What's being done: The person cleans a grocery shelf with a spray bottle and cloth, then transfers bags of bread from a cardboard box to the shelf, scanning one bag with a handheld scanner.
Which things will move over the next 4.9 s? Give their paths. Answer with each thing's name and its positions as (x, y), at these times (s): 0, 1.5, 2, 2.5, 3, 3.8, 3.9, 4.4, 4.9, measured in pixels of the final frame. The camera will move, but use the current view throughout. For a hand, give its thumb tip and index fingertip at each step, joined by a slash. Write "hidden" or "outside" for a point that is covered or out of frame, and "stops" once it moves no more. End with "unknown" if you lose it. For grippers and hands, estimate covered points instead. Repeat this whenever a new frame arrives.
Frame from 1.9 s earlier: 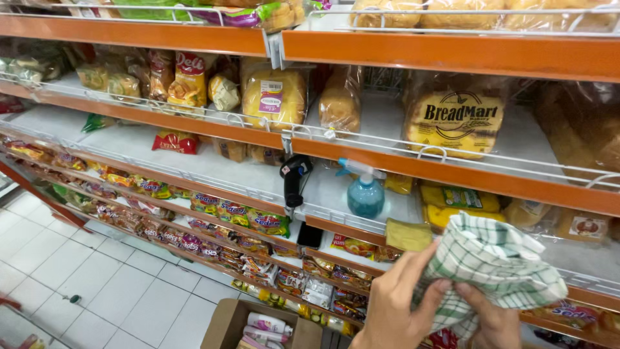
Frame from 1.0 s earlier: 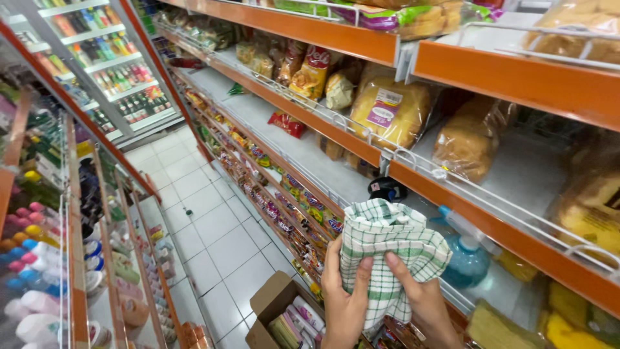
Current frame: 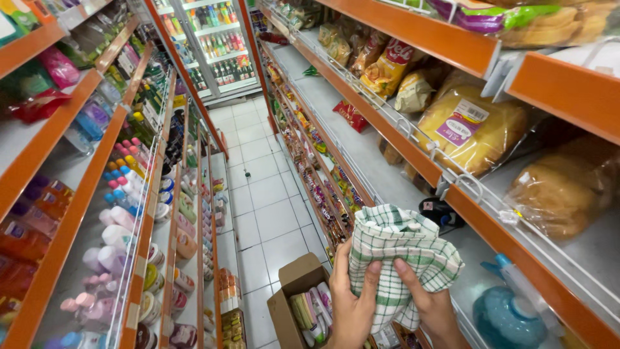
green and white checked cloth: (399, 260) (397, 245) (400, 214) outside outside outside outside (594, 37) outside
left hand: (380, 257)/(366, 236) (379, 243)/(366, 224) (374, 199)/(374, 177) (441, 147)/(473, 102) outside (578, 15)/(567, 9) (583, 9)/(568, 6) outside outside
right hand: (400, 264)/(396, 247) (396, 253)/(397, 235) (374, 238)/(393, 215) outside outside outside outside/(619, 5) (613, 24)/(611, 17) outside

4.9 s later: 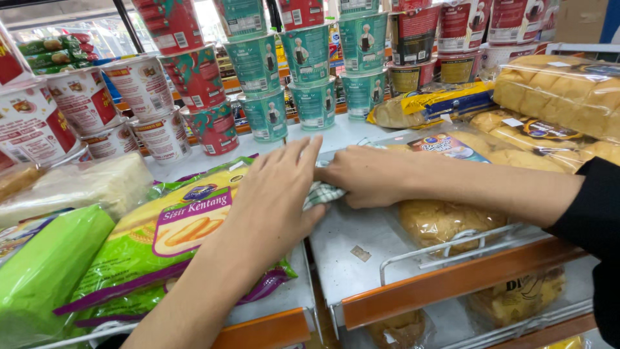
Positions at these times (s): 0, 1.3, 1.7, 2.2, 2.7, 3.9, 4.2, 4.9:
green and white checked cloth: (325, 192) (467, 145) (532, 76) (463, 105) (458, 106) (447, 138) (368, 172) (474, 196)
clear bag of round buns with blue label: (450, 184) (431, 185) (457, 155) (405, 119) (399, 120) (396, 29) (390, 52) (386, 54)
left hand: (325, 200)/(316, 142) (384, 251)/(452, 185) (390, 202)/(452, 163) (354, 107)/(390, 80) (383, 167)/(362, 47) (342, 96)/(325, 22) (340, 112)/(327, 40) (343, 109)/(324, 42)
right hand: (347, 193)/(317, 175) (486, 165)/(452, 106) (519, 105)/(519, 26) (471, 171)/(441, 50) (455, 138)/(431, 74) (455, 148)/(417, 122) (401, 167)/(348, 160) (491, 175)/(438, 166)

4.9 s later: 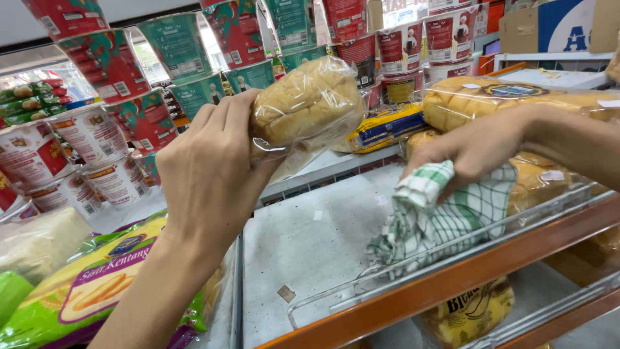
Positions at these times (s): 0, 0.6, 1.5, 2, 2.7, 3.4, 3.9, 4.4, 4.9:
green and white checked cloth: (436, 218) (419, 224) (275, 286) (329, 206) (272, 274) (521, 135) (501, 178) (538, 167) (542, 173)
clear bag of round buns with blue label: (305, 107) (309, 102) (305, 103) (293, 97) (308, 98) (406, 175) (375, 196) (389, 186) (389, 186)
left hand: (288, 150)/(258, 94) (292, 150)/(262, 94) (288, 147)/(257, 95) (273, 142)/(237, 90) (288, 145)/(257, 95) (368, 187)/(388, 151) (361, 237)/(317, 233) (348, 264)/(333, 221) (359, 278)/(354, 243)
right hand: (448, 197)/(400, 191) (474, 204)/(400, 219) (291, 283)/(234, 293) (366, 202)/(310, 196) (288, 260)/(246, 249) (521, 149)/(492, 86) (513, 209)/(503, 162) (556, 208)/(529, 150) (583, 201)/(528, 140)

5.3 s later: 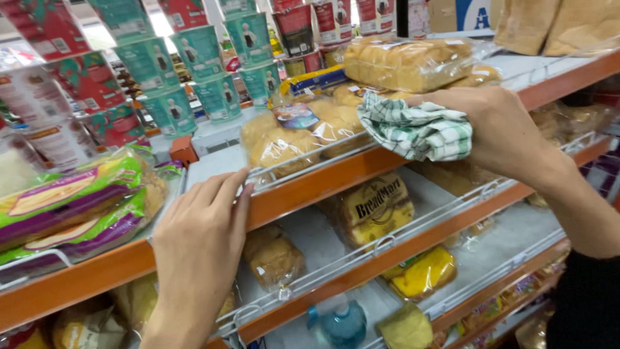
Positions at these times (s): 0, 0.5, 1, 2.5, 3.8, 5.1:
green and white checked cloth: (417, 129) outside outside outside outside outside
long Cream Ball bread bag with green ends: hidden hidden (575, 317) (575, 317) (583, 308) outside
left hand: (252, 184)/(244, 167) outside outside outside/(586, 272) (587, 318)/(584, 303) outside
right hand: (424, 133)/(415, 99) (551, 343)/(571, 307) outside outside outside outside

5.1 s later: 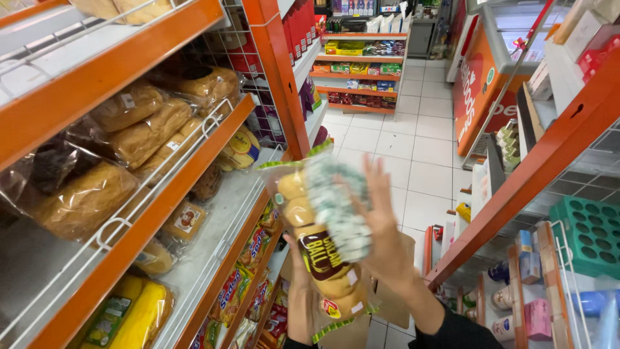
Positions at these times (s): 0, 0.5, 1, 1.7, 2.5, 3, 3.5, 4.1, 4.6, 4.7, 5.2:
green and white checked cloth: (339, 206) (330, 245) (330, 261) (337, 248) (407, 250) (416, 251) (373, 228) (383, 188) (400, 169) (443, 178) (319, 226)
long Cream Ball bread bag with green ends: (318, 247) (319, 206) (309, 205) (300, 190) (331, 205) (305, 201) (345, 209) (350, 256) (350, 251) (340, 252) (296, 196)
left hand: (286, 239)/(319, 225) (296, 221)/(311, 210) (290, 220)/(294, 200) (278, 202)/(294, 180) (301, 196)/(333, 171) (281, 216)/(295, 186) (358, 236)/(354, 212) (347, 272)/(333, 223) (343, 270)/(337, 225) (331, 265)/(324, 230) (294, 219)/(295, 200)
right hand: (332, 224)/(338, 190) (313, 265)/(317, 232) (318, 297)/(314, 261) (329, 277)/(321, 247) (385, 276)/(378, 241) (394, 259)/(407, 231) (340, 252)/(366, 202) (374, 227)/(371, 167) (416, 171)/(406, 169) (462, 189)/(450, 161) (310, 262)/(304, 228)

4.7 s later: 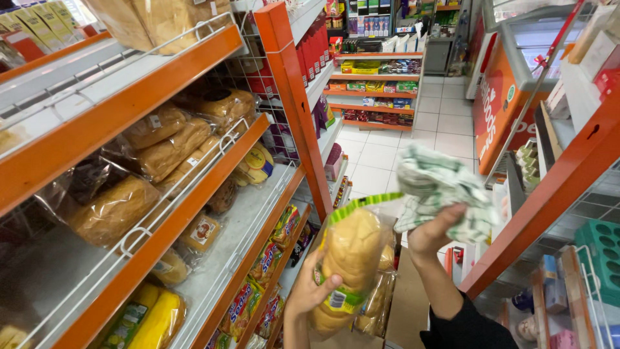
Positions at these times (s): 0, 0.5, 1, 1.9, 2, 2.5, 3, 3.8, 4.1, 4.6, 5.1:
green and white checked cloth: (444, 194) (322, 240) (369, 266) (416, 254) (374, 257) (407, 195) (384, 213) (370, 254) (372, 247) (376, 252) (376, 252)
long Cream Ball bread bag with green ends: (347, 267) (305, 210) (305, 214) (292, 233) (304, 231) (362, 242) (343, 255) (343, 268) (347, 263) (346, 265) outside
left hand: (337, 278)/(332, 244) (302, 232)/(304, 215) (272, 223)/(280, 197) (295, 250)/(303, 233) (322, 251)/(309, 230) (379, 267)/(350, 221) (354, 268)/(339, 243) (346, 264)/(344, 258) (350, 260)/(348, 255) (349, 262)/(345, 251) outside/(293, 346)
right hand: (461, 205)/(450, 177) (315, 274)/(310, 240) (354, 274)/(372, 265) (400, 272)/(404, 250) (380, 280)/(385, 246) (398, 224)/(394, 192) (386, 206)/(375, 200) (365, 238)/(382, 219) (358, 243)/(365, 225) (360, 252)/(356, 241) (334, 346)/(318, 308)

